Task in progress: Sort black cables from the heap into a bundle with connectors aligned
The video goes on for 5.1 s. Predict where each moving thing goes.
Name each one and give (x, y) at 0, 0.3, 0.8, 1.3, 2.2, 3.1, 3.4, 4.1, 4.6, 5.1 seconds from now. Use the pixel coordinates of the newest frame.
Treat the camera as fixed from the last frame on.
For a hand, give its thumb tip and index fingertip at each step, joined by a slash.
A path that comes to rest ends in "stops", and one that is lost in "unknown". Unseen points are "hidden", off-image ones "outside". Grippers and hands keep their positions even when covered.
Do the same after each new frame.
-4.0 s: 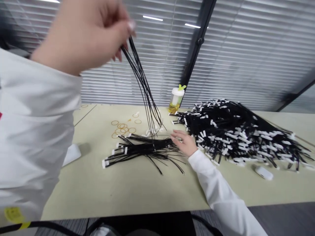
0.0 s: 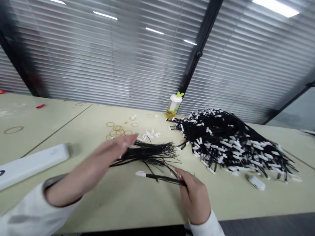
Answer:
black cable harness with white connector: (167, 180) (167, 183) (168, 173) (169, 174) (161, 177) (157, 178) (155, 177) (166, 177) (161, 176) (159, 176)
small white connector housing: hidden hidden (155, 134) (158, 131) (143, 162) (139, 171) (140, 168) (141, 159) stops
left hand: (122, 152)/(128, 146) (150, 175)/(149, 176) (145, 178)/(146, 169) (146, 167)/(145, 163) (147, 163)/(146, 167) (141, 173)/(143, 173) (143, 170)/(141, 174) (145, 162)/(141, 169) stops
right hand: (185, 182)/(174, 170) (178, 181)/(172, 171) (155, 136)/(157, 135) (157, 132)/(159, 132) (144, 158)/(140, 161) (145, 171)/(146, 174) (147, 168)/(149, 173) (175, 139)/(173, 137) (156, 151)/(154, 152) (153, 154)/(150, 157)

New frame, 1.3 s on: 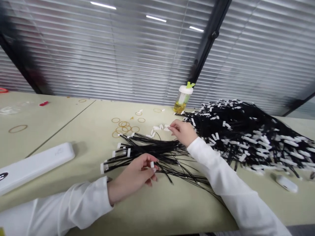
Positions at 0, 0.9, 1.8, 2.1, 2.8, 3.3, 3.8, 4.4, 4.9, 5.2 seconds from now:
black cable harness with white connector: (187, 178) (178, 181) (172, 182) (169, 180) (183, 182) (178, 181) (175, 180) (176, 185) (174, 181) (172, 182)
small white connector housing: (168, 127) (155, 163) (151, 173) (151, 170) (151, 159) (150, 157) (150, 158) (151, 161) (149, 157) (150, 156)
left hand: (158, 169)/(157, 164) (159, 165)/(158, 168) (153, 176)/(155, 177) (155, 173)/(153, 177) (157, 163)/(152, 171) (154, 161)/(150, 170) (154, 163)/(152, 170) (156, 166)/(152, 177) (155, 162)/(152, 169) (153, 158)/(151, 170)
right hand: (167, 128)/(168, 128) (156, 159)/(151, 162) (158, 174)/(159, 177) (159, 170)/(161, 176) (190, 136)/(187, 134) (169, 151)/(167, 152) (166, 154)/(162, 157) (163, 158)/(158, 161) (166, 166)/(177, 175) (158, 168)/(161, 175)

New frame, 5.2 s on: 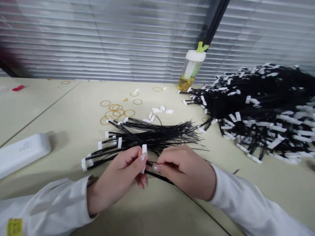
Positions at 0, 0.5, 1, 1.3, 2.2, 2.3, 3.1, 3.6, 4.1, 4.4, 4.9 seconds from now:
black cable harness with white connector: (177, 186) (178, 184) (184, 185) (177, 185) (177, 195) (178, 195) (182, 186) (180, 183) (178, 192) (180, 195) (181, 187)
small white connector housing: (145, 149) (143, 146) (143, 145) (143, 146) (147, 153) (147, 154) (136, 142) (135, 141) (139, 143) stops
left hand: (149, 153)/(146, 168) (145, 149)/(144, 163) (146, 148)/(145, 161) (145, 150)/(143, 164) (149, 158)/(146, 173) (149, 159)/(147, 174) (140, 147)/(144, 158) (140, 145)/(144, 153) (143, 147)/(147, 157) stops
right hand: (157, 165)/(161, 173) (172, 151)/(177, 157) (228, 114)/(238, 91) (166, 151)/(163, 156) (162, 152)/(166, 163) (161, 153)/(167, 165) (161, 161)/(165, 166) (156, 167)/(160, 169) (148, 161)/(158, 171) (149, 162)/(158, 173) (178, 144)/(179, 149)

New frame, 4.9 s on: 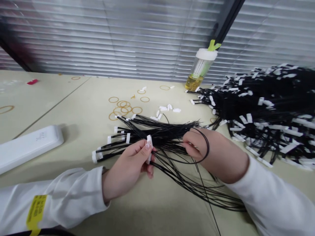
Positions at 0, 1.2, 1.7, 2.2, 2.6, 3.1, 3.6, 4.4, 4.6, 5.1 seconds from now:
black cable harness with white connector: (190, 185) (187, 183) (188, 192) (189, 195) (189, 200) (191, 206) (191, 208) (189, 189) stops
small white connector housing: (149, 140) (148, 138) (153, 143) (153, 145) (155, 150) (157, 153) (158, 155) (149, 140) stops
left hand: (153, 143)/(155, 153) (152, 140)/(153, 152) (156, 147)/(155, 159) (159, 149)/(157, 162) (160, 155)/(157, 169) (163, 157)/(159, 171) (165, 160)/(158, 174) (155, 143)/(155, 154) (154, 143)/(155, 155) (155, 144)/(155, 157)
right hand: (186, 143)/(187, 148) (191, 149)/(180, 141) (170, 140)/(170, 145) (170, 143)/(168, 148) (175, 143)/(168, 150) (173, 150)/(172, 153) (173, 152)/(171, 155) (171, 164)/(184, 177) (165, 160)/(176, 174) (161, 158)/(169, 171)

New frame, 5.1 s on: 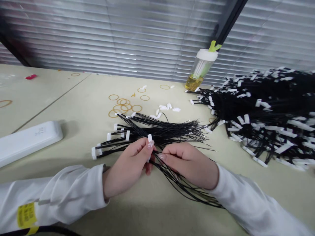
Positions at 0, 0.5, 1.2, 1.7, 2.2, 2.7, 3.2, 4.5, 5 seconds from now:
black cable harness with white connector: (187, 186) (187, 182) (190, 182) (186, 183) (187, 184) (186, 187) (189, 176) (186, 169) (184, 173)
small white connector housing: (150, 138) (150, 138) (154, 143) (155, 144) (156, 146) (158, 152) (147, 138) (146, 135) (148, 135)
left hand: (155, 141)/(154, 154) (156, 143)/(155, 153) (158, 148)/(157, 160) (160, 148)/(157, 161) (160, 152)/(156, 164) (161, 157)/(157, 171) (152, 143)/(155, 153) (152, 140)/(153, 150) (154, 139)/(154, 150)
right hand: (160, 155)/(168, 167) (189, 139)/(192, 143) (180, 141)/(179, 143) (174, 143)/(181, 153) (176, 145)/(185, 156) (168, 146)/(170, 155) (183, 135)/(188, 140) (209, 124)/(208, 122) (232, 127)/(241, 88)

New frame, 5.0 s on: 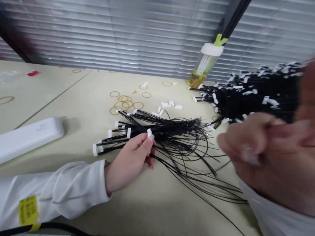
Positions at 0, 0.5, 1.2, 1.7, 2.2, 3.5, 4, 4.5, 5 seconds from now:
black cable harness with white connector: (187, 172) (189, 182) (188, 186) (188, 176) (186, 168) (186, 178) (189, 183) (195, 171) (198, 175)
small white connector housing: (150, 132) (154, 140) (157, 146) (147, 133) (146, 133) (158, 145) (160, 153) (150, 144) (153, 143)
left hand: (155, 136)/(155, 147) (159, 145)/(157, 157) (162, 152)/(159, 164) (154, 137)/(154, 148) (152, 136)/(153, 146) (161, 153)/(159, 164) (163, 157)/(157, 172) (154, 150)/(157, 158) (157, 150)/(158, 160)
right hand: (241, 124)/(253, 80) (176, 141)/(178, 146) (173, 143)/(171, 147) (177, 149)/(190, 159) (240, 111)/(237, 90) (178, 147)/(187, 159) (173, 144)/(178, 155) unknown

